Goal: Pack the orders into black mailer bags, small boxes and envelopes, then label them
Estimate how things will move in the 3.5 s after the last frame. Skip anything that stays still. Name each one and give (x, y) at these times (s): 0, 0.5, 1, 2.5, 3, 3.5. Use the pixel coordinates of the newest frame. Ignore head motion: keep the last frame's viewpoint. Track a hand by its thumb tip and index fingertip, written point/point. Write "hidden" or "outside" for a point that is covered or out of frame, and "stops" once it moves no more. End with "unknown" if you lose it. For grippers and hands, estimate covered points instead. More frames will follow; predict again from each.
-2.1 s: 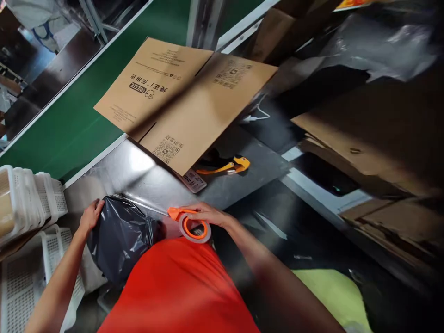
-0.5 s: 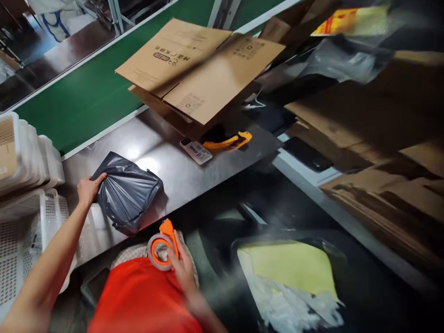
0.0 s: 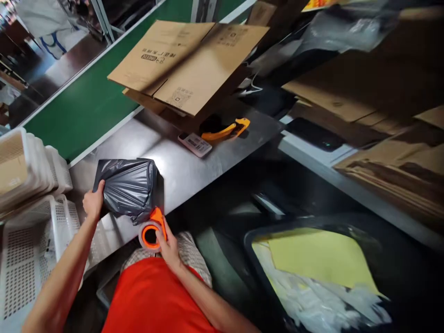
black mailer bag parcel: (127, 188) (122, 185) (123, 172) hidden (127, 178) (118, 185)
orange tape dispenser: (153, 232) (142, 157) (148, 158) hidden hidden (137, 196)
left hand: (101, 181)/(95, 193) (158, 232)/(158, 229) (140, 203)/(145, 189) unknown
right hand: (155, 227)/(154, 214) (136, 152)/(134, 153) (145, 152)/(142, 153) unknown

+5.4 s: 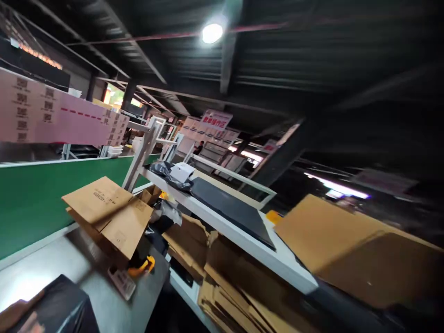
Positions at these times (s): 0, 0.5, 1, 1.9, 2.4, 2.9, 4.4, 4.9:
black mailer bag parcel: (59, 310) (18, 306) (13, 291) (11, 273) (26, 330) outside hidden outside
orange tape dispenser: hidden (25, 293) outside outside outside outside hidden (61, 326)
left hand: (44, 303)/(32, 312) outside/(5, 317) outside outside outside outside unknown

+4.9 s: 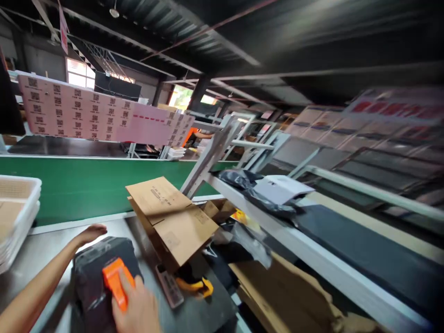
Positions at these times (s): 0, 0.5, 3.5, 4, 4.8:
black mailer bag parcel: (104, 277) (98, 236) (63, 328) stops
orange tape dispenser: (119, 282) (108, 258) (139, 276) stops
left hand: (107, 235)/(107, 234) (92, 258)/(91, 227) outside outside outside
right hand: (113, 288)/(118, 263) (103, 266)/(110, 251) (117, 332)/(115, 325) unknown

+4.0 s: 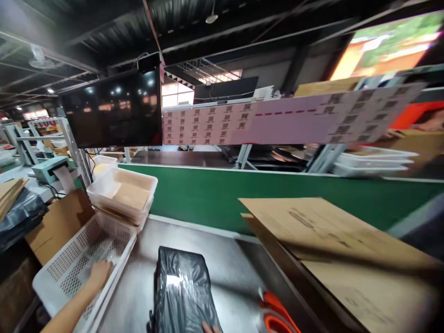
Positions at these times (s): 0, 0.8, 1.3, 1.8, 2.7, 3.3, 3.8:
white shipping label: (96, 265) outside outside outside outside (211, 329) (201, 325)
left hand: (106, 266)/(110, 267) (209, 312)/(199, 297) outside outside outside outside outside

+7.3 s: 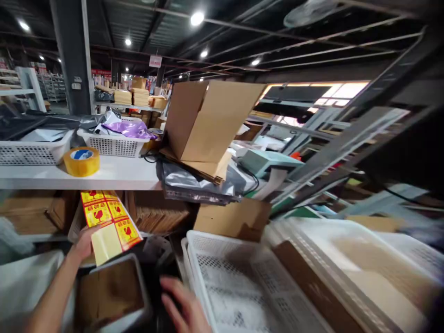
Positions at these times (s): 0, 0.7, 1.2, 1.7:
sheet of yellow and red fragile stickers: (110, 223) (159, 308) (181, 321) (191, 325)
yellow and red fragile sticker: (128, 232) outside outside outside
left hand: (103, 226)/(107, 224) (140, 305)/(145, 296) (158, 308)/(164, 296) (173, 313)/(179, 304)

